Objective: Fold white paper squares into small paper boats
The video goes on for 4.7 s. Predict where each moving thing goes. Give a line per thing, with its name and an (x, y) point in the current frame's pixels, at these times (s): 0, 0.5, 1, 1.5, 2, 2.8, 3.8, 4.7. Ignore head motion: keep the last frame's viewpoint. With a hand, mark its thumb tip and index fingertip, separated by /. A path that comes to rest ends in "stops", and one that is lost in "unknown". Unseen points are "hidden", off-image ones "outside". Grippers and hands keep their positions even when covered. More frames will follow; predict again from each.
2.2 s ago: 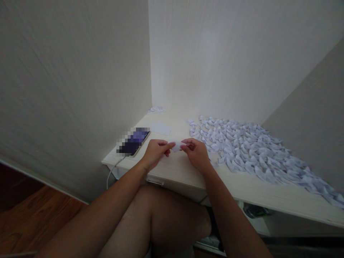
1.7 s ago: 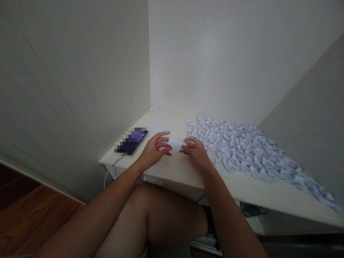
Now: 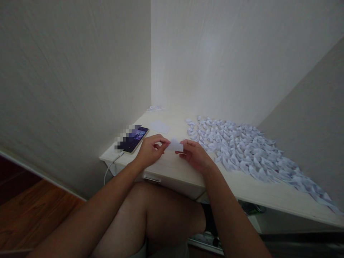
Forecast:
left hand: (169, 144)/(170, 144) (170, 145)/(170, 144) (170, 151)/(172, 148) (168, 144)/(168, 144) (171, 141)/(167, 140) (170, 138)/(170, 140) (166, 146)/(166, 144) (168, 147)/(172, 148)
right hand: (180, 142)/(180, 145) (178, 143)/(178, 143) (180, 143)/(181, 144) (176, 147)/(175, 141) (176, 142)/(179, 141) (176, 142)/(175, 144) (176, 148)/(172, 145) (176, 145)/(176, 147)

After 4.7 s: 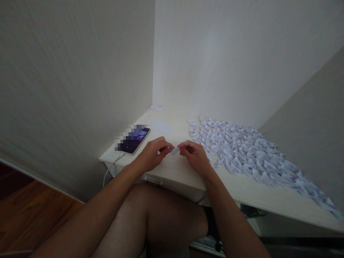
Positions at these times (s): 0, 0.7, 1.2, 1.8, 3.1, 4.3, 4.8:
white paper folded into a small boat: (175, 150) (177, 149) (177, 151) (184, 158) (186, 156) (180, 153) (179, 147)
left hand: (171, 149)/(175, 150) (175, 147)/(176, 145) (177, 147)/(177, 144) (187, 148)/(189, 148) (188, 144)/(193, 143) (180, 146)/(181, 151) (179, 153)/(181, 150)
right hand: (179, 147)/(178, 148) (181, 149)/(181, 147) (182, 151)/(180, 148) (186, 160)/(181, 156) (191, 159)/(185, 160) (186, 152)/(183, 152) (181, 152)/(181, 145)

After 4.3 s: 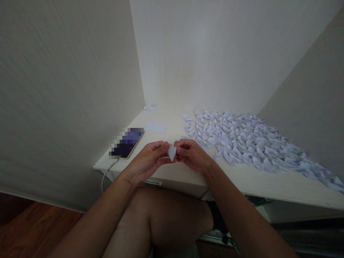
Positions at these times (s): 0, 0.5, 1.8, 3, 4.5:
white paper folded into a small boat: (172, 152) (171, 146) (169, 145) (167, 149) (167, 143)
left hand: (171, 144)/(173, 149) (171, 151)/(172, 149) (169, 141)/(166, 139) (168, 145)/(167, 143) (169, 145)/(166, 139)
right hand: (178, 149)/(176, 150) (173, 151)/(172, 144) (171, 142)/(170, 146) (170, 148)/(170, 156) (168, 148)/(167, 145)

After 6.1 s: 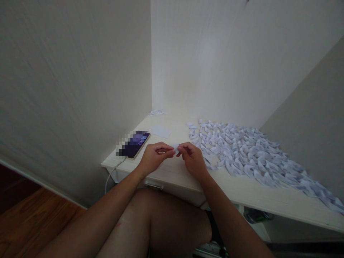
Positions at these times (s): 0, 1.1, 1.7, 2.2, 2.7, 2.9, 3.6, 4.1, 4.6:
left hand: (176, 153)/(174, 150) (174, 149)/(171, 147) (174, 150)/(170, 148) (176, 153)/(175, 150) (174, 153)/(175, 148) (173, 152)/(175, 149) (176, 151)/(173, 150) (173, 151)/(174, 146) (172, 146)/(172, 145)

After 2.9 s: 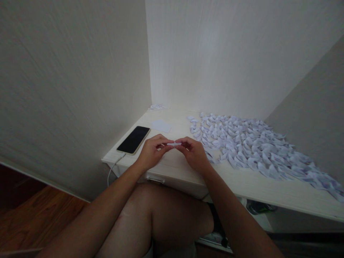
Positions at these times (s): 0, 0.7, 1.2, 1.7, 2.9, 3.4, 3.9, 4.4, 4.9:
white paper folded into a small boat: (174, 144) (174, 147) (175, 145) (175, 141) (175, 151) (175, 149) (174, 146) (171, 143) (180, 149)
left hand: (174, 146)/(176, 143) (176, 145)/(174, 144) (173, 145)/(174, 140) (172, 140)/(172, 139) (175, 153)/(175, 149) (177, 149)/(173, 147) (178, 143)/(172, 144) (174, 140)/(171, 139) (182, 152)/(179, 145)
right hand: (175, 145)/(174, 144) (175, 145)/(175, 148) (178, 144)/(178, 143) (180, 143)/(178, 141) (177, 151)/(178, 147) (175, 149)/(177, 147) (177, 145)/(174, 146) (176, 144)/(173, 143) (181, 152)/(182, 149)

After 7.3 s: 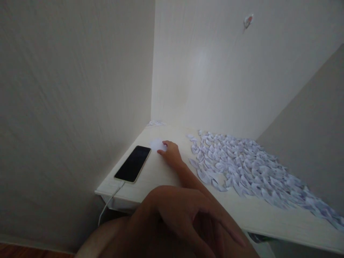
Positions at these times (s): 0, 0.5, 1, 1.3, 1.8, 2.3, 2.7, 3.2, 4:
flat white paper sheet: (159, 145) (159, 146) (159, 145) (160, 142) (144, 153) (139, 141) (130, 131) (110, 128) (110, 126)
right hand: (159, 150)/(163, 141) (159, 151)/(162, 139) (159, 150)/(160, 140) (159, 145)/(161, 137) (152, 150)/(148, 147) (153, 141)/(155, 141) (149, 145)/(146, 143) (143, 150)/(139, 146) (141, 152)/(143, 145)

